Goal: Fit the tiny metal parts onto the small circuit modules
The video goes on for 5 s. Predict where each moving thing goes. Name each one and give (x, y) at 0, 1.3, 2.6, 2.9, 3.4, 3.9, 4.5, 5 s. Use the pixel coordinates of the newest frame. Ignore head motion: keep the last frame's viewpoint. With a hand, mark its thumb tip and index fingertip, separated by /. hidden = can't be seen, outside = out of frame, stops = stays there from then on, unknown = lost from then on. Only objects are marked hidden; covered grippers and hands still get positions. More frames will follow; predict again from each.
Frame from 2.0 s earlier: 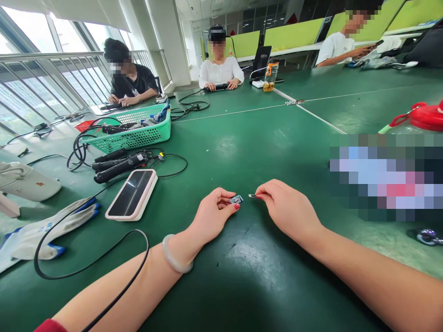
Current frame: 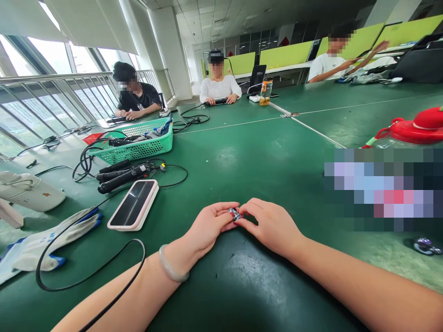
small blue circuit module: hidden hidden hidden (191, 198) (231, 206) (226, 203) (235, 206) (240, 212)
left hand: (238, 212)/(240, 205) (171, 203)/(179, 198) (175, 194)/(181, 192) (191, 198)/(198, 196) (230, 203)/(240, 200) (224, 201)/(232, 199) (234, 213)/(237, 197) (238, 217)/(245, 203)
right hand: (238, 218)/(240, 217) (246, 210)/(242, 211) (246, 210)/(241, 210) (242, 215)/(239, 214) (239, 223)/(234, 211) (240, 221)/(237, 222) (247, 209)/(241, 210) (244, 213)/(244, 216)

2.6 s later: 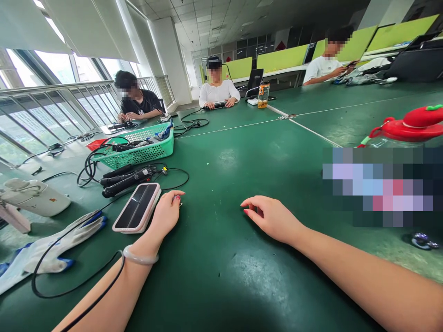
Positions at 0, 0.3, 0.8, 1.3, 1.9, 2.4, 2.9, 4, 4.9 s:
small blue circuit module: hidden (193, 200) (231, 206) (227, 204) (235, 207) (241, 212) (241, 211) (241, 214) (229, 208)
left hand: (177, 197)/(183, 194) (193, 200)/(200, 197) (231, 204)/(240, 200) (225, 202)/(233, 199) (235, 214)/(238, 198) (239, 217)/(246, 203) (240, 218)/(245, 202) (242, 222)/(246, 203) (233, 208)/(240, 203)
right hand: (247, 210)/(242, 210) (243, 215)/(240, 214) (240, 223)/(236, 211) (241, 221)/(238, 223) (248, 209)/(242, 210) (245, 213)/(245, 216) (244, 211)/(245, 213) (245, 213)/(245, 219) (248, 222)/(249, 225)

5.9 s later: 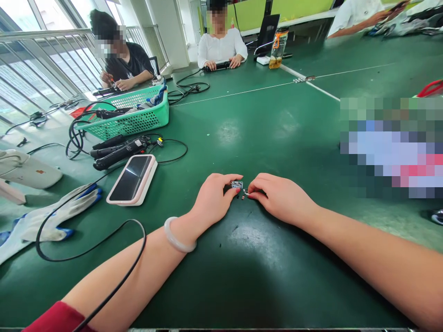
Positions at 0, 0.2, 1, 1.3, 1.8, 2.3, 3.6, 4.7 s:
left hand: (237, 188)/(243, 178) (238, 190)/(242, 180) (239, 191)/(242, 181) (239, 191)/(242, 182) (244, 196)/(246, 186) (237, 189)/(241, 179) (233, 186)/(236, 176) (248, 189)/(248, 179)
right hand: (250, 193)/(250, 196) (250, 191)/(251, 196) (251, 191)/(254, 197) (254, 191)/(253, 196) (248, 190)/(245, 192) (247, 195)/(245, 198) (242, 200)/(241, 203) (253, 185)/(247, 187)

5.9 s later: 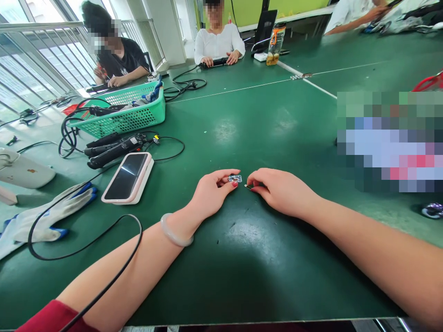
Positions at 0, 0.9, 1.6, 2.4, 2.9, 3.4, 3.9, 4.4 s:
small blue circuit module: (235, 178) (240, 186) (236, 181) hidden hidden hidden hidden hidden
left hand: (238, 182)/(240, 173) (247, 193)/(247, 183) (239, 181)/(245, 173) (171, 167)/(176, 165) (172, 166)/(178, 162) (194, 163)/(200, 157) (217, 170)/(226, 169) (220, 169)/(231, 165)
right hand: (256, 186)/(250, 189) (250, 183)/(247, 187) (241, 188)/(243, 185) (252, 173)/(253, 176) (253, 172)/(249, 171) (248, 179)/(242, 177) (236, 189)/(231, 178) (234, 196)/(220, 191)

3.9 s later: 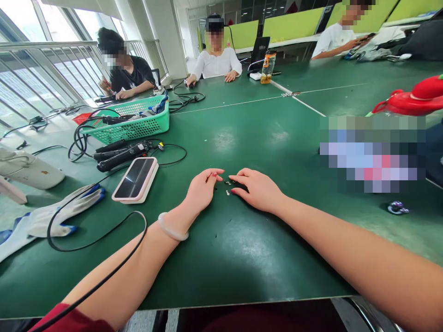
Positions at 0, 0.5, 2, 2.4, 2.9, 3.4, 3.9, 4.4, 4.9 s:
small blue circuit module: hidden hidden (231, 180) (233, 183) (233, 185) (216, 179) (218, 177) (222, 178) (226, 182)
left hand: (216, 173)/(224, 172) (219, 171)/(228, 168) (230, 188)/(234, 174) (233, 190)/(238, 173) (236, 193)/(238, 169) (220, 179)/(224, 169) (222, 177)/(225, 173) (228, 180)/(230, 173) (227, 184)/(231, 178)
right hand: (232, 190)/(228, 180) (230, 195)/(218, 192) (239, 185)/(235, 182) (239, 183)/(239, 176) (239, 184)/(236, 176) (242, 181)/(238, 182) (237, 191)/(233, 191) (232, 194)/(238, 196) (233, 194)/(238, 196)

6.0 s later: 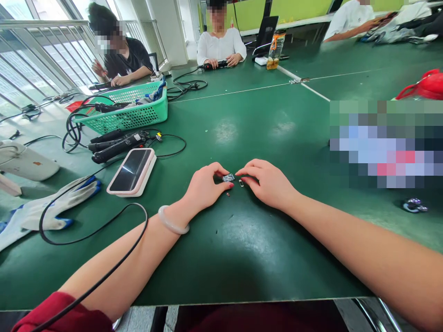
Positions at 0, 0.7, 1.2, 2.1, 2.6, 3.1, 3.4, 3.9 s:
small blue circuit module: (228, 178) (227, 177) (231, 177) (224, 168) (225, 170) (232, 180) (232, 183) (233, 185)
tiny copper-tinted metal part: (228, 194) (228, 194) (228, 194) hidden hidden (239, 180) hidden hidden
left hand: (233, 184)/(228, 178) (233, 183)/(225, 177) (238, 182)/(228, 178) (230, 171)/(223, 167) (231, 175)/(226, 169) (236, 186)/(231, 179) (237, 190)/(232, 183) (239, 193)/(234, 185)
right hand: (244, 177)/(237, 178) (238, 177)/(238, 180) (239, 177)/(240, 180) (231, 196)/(226, 194) (231, 196)/(232, 198) (239, 180)/(239, 183) (238, 180)/(239, 184) (238, 184)/(239, 187)

